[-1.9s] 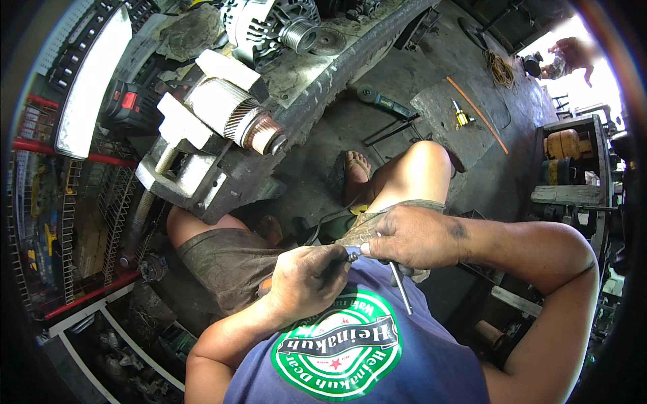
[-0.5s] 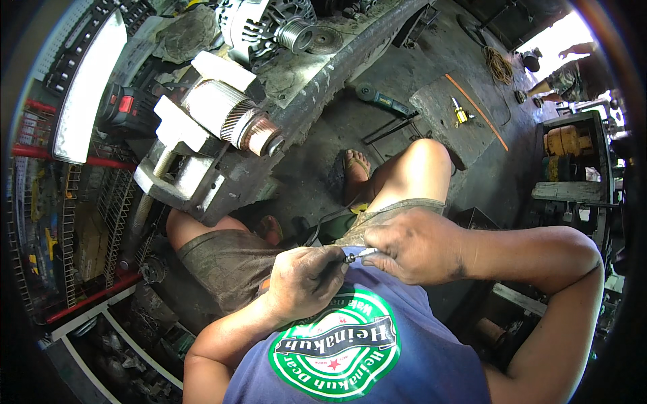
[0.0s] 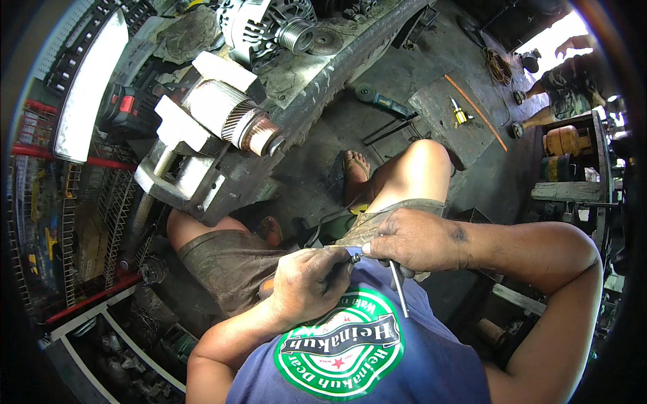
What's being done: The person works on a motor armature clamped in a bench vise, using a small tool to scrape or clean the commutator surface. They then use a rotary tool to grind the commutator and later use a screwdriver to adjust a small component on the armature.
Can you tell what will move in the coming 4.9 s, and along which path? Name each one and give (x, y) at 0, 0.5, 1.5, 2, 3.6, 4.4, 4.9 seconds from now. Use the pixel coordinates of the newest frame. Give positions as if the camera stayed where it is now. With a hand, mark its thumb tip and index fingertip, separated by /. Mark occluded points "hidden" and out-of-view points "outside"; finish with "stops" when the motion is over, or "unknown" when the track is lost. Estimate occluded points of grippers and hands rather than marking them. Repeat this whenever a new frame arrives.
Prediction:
orange and gray rotary tool: (267, 288) (267, 288) hidden hidden hidden (348, 167) (448, 83)
small dark metal part with shaft: (347, 261) (345, 264) (334, 235) (309, 244) (326, 253) (419, 172) (433, 191)
left hand: (346, 267)/(345, 258) (344, 271)/(343, 263) (333, 258)/(329, 249) (318, 254)/(314, 233) (327, 272)/(322, 239) (357, 186)/(350, 148) (455, 93)/(443, 77)
right hand: (365, 249)/(384, 264) (365, 258)/(381, 262) (359, 240)/(342, 223) (328, 240)/(328, 236) (349, 250)/(348, 240) (413, 176)/(406, 167) (435, 191)/(425, 189)

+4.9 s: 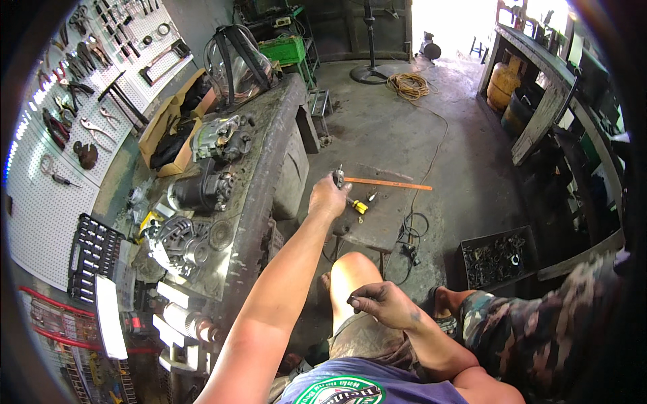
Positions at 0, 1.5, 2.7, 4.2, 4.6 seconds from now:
orange and gray rotary tool: (338, 182) (337, 210) stops
small dark metal part with shaft: (355, 301) (293, 362) (277, 375) (288, 370) (288, 368)
left hand: (349, 186)/(334, 178) (292, 368)/(285, 363) (274, 381)/(267, 379) (284, 375)/(278, 369) (286, 374)/(281, 369)
right hand: (351, 303)/(351, 301) (296, 362)/(296, 355) (280, 373)/(278, 369) (287, 368)/(285, 365) (284, 368)/(283, 365)

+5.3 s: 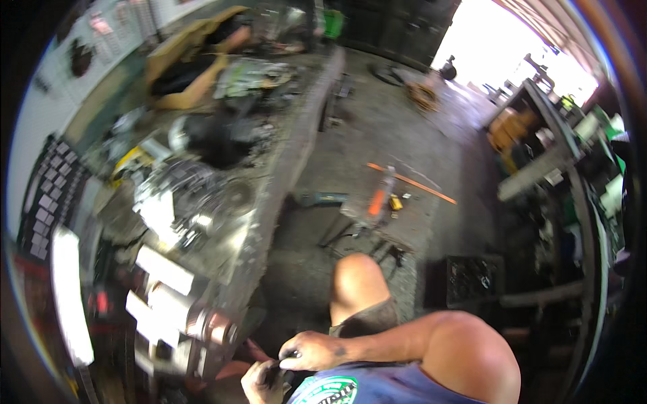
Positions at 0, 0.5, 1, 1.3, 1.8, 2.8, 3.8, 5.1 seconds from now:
small dark metal part with shaft: (286, 357) (305, 356) (525, 251) (579, 274) (601, 219) (614, 168) (610, 169) (619, 179)
large gray vise's steel handle: hidden hidden hidden hidden (607, 145) (597, 137) (595, 160) (609, 117)
left hand: (285, 369)/(277, 362) (293, 375)/(285, 367) (322, 325)/(305, 309) (440, 249)/(423, 237) (521, 163)/(510, 159) (564, 161)/(563, 178) (568, 193)/(565, 200) (568, 122)/(559, 117)
right hand: (284, 365)/(283, 359) (300, 368)/(297, 356) (535, 258)/(516, 247) (582, 267)/(573, 267) (601, 212)/(597, 213) (612, 165)/(613, 166) (610, 167)/(610, 168) (617, 177)/(617, 176)

